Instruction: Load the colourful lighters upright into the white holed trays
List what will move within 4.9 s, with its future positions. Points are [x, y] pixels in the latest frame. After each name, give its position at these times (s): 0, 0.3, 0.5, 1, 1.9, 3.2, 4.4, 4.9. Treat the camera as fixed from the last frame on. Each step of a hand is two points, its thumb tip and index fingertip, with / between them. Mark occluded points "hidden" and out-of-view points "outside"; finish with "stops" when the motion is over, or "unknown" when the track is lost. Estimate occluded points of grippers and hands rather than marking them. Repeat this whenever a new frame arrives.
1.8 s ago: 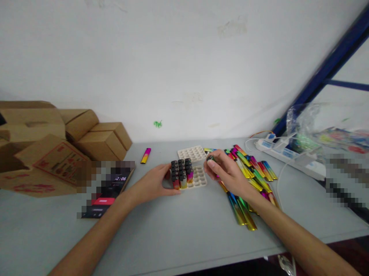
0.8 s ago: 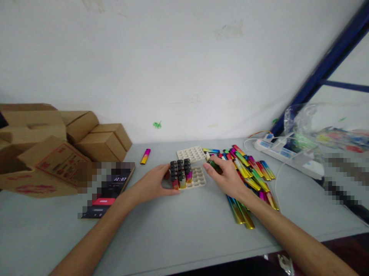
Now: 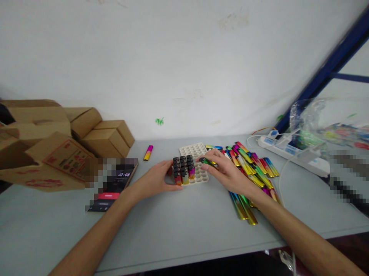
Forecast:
green and gold lighter: [206, 162] [201, 173] [197, 172] [193, 175] [191, 180] stops
silver and gold lighter: hidden hidden hidden hidden [211, 155] [222, 156] [201, 165] [198, 168]
right hand: [203, 165]/[196, 162] [196, 174]/[194, 168] [194, 175]/[196, 167] [192, 178]/[194, 171] [209, 157]/[210, 154] [210, 151]/[223, 164] [197, 166]/[200, 171] [197, 173]/[196, 165]

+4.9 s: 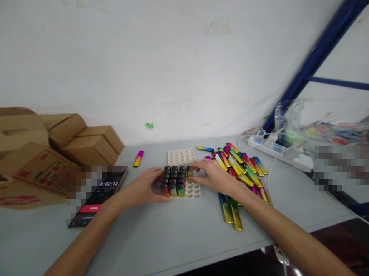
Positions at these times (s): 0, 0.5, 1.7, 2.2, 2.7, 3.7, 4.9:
silver and gold lighter: [190, 172] [186, 165] stops
magenta and gold lighter: hidden [216, 161] [208, 153] [220, 152] [212, 149] [189, 172] [187, 170]
right hand: [189, 178]/[188, 169] [208, 167]/[211, 166] [203, 156]/[204, 158] [209, 152]/[215, 161] [204, 152]/[206, 160] [189, 174]/[189, 172] [198, 167]/[199, 161]

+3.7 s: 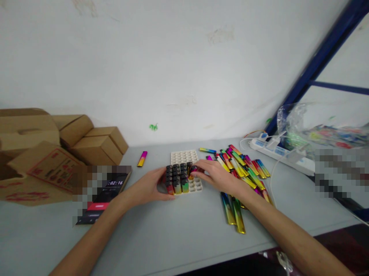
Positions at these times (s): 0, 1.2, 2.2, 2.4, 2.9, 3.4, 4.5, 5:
magenta and gold lighter: [211, 160] hidden [210, 154] [209, 156] [216, 155] [218, 155] [194, 173] [191, 174]
right hand: [192, 174]/[192, 172] [200, 168]/[202, 162] [207, 156]/[207, 157] [205, 157]/[204, 156] [207, 151]/[215, 165] [209, 151]/[212, 161] [192, 176]/[191, 171] [191, 179]/[193, 167]

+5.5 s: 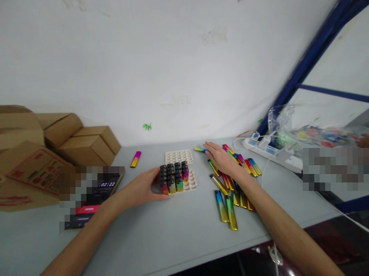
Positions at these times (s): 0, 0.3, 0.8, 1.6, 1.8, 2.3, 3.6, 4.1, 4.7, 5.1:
blue and gold lighter: [202, 150] [200, 153] [203, 150] [211, 146] [213, 152] [217, 150] [186, 178] stops
green and gold lighter: [213, 168] [213, 168] [213, 168] [213, 168] [213, 168] [213, 168] hidden hidden [207, 163] [203, 161]
right hand: [206, 152]/[202, 147] [204, 156]/[198, 153] [204, 152]/[204, 144] [210, 142]/[205, 147] [211, 143]/[212, 159] [214, 142]/[213, 156] [183, 181]/[190, 180] [197, 170]/[198, 168] [202, 166]/[204, 170] [200, 154]/[196, 162]

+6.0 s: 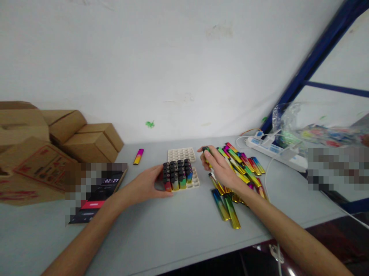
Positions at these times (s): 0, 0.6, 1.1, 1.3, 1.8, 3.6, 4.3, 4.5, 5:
green and gold lighter: [208, 155] [192, 175] [189, 181] stops
silver and gold lighter: hidden hidden hidden hidden [208, 162] [200, 166] [195, 170] [195, 165] [195, 165]
right hand: [203, 153]/[199, 156] [195, 178]/[196, 171] [190, 185]/[197, 177] [193, 178]/[199, 173] [211, 162]/[210, 161] [195, 163]/[193, 164] [193, 170]/[190, 168] [198, 167]/[196, 162] [205, 178]/[203, 173]

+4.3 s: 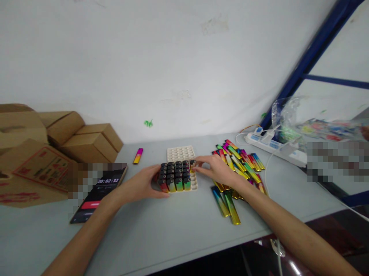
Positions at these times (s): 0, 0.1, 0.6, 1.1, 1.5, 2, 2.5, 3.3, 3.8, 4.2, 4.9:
silver and gold lighter: [216, 182] [216, 182] [211, 177] [209, 161] [218, 151] [213, 150] [197, 167] [196, 167] [193, 169] stops
blue and gold lighter: [220, 202] [220, 202] [220, 202] [220, 202] [220, 202] [220, 202] [220, 202] [220, 202] [220, 202] [218, 202] [207, 161]
right hand: [192, 168]/[189, 166] [197, 164]/[195, 160] [204, 175]/[202, 170] [204, 155]/[200, 160] [207, 147]/[215, 160] [205, 149]/[207, 156] [193, 168]/[193, 166] [195, 170]/[196, 162] [201, 174]/[204, 169] [209, 201]/[206, 187] [201, 164]/[201, 165]

